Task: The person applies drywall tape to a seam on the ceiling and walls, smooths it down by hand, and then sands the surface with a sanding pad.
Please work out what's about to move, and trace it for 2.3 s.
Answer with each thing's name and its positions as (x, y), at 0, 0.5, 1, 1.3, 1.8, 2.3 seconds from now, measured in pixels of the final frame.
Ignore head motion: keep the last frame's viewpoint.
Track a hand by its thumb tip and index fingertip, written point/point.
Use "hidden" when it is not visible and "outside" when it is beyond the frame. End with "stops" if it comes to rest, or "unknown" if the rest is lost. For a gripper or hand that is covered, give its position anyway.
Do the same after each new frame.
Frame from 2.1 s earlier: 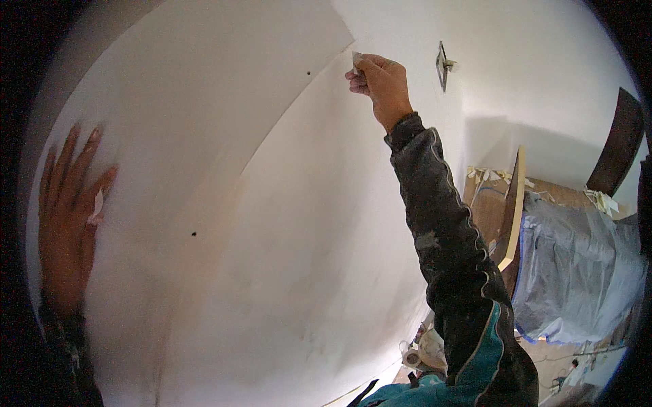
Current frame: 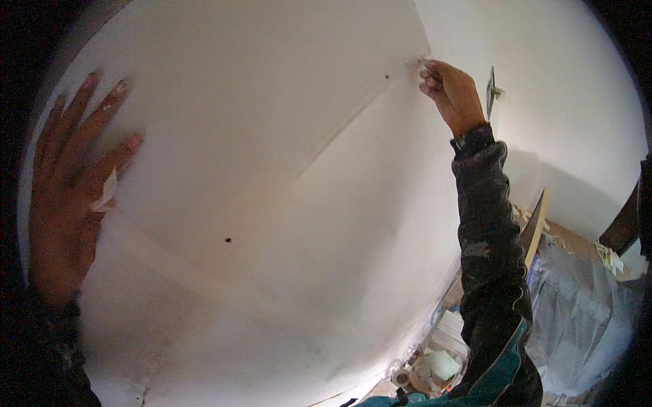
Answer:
left hand: (96, 166)/(112, 117) (112, 197)/(115, 141) (100, 156)/(107, 111) (101, 164)/(111, 122) (111, 175)/(126, 127) (118, 176)/(135, 131)
right hand: (430, 69)/(424, 66) (423, 79)/(424, 72) (422, 75)/(421, 74) (421, 84)/(421, 75) (420, 77)/(418, 77) (412, 76)/(414, 70)

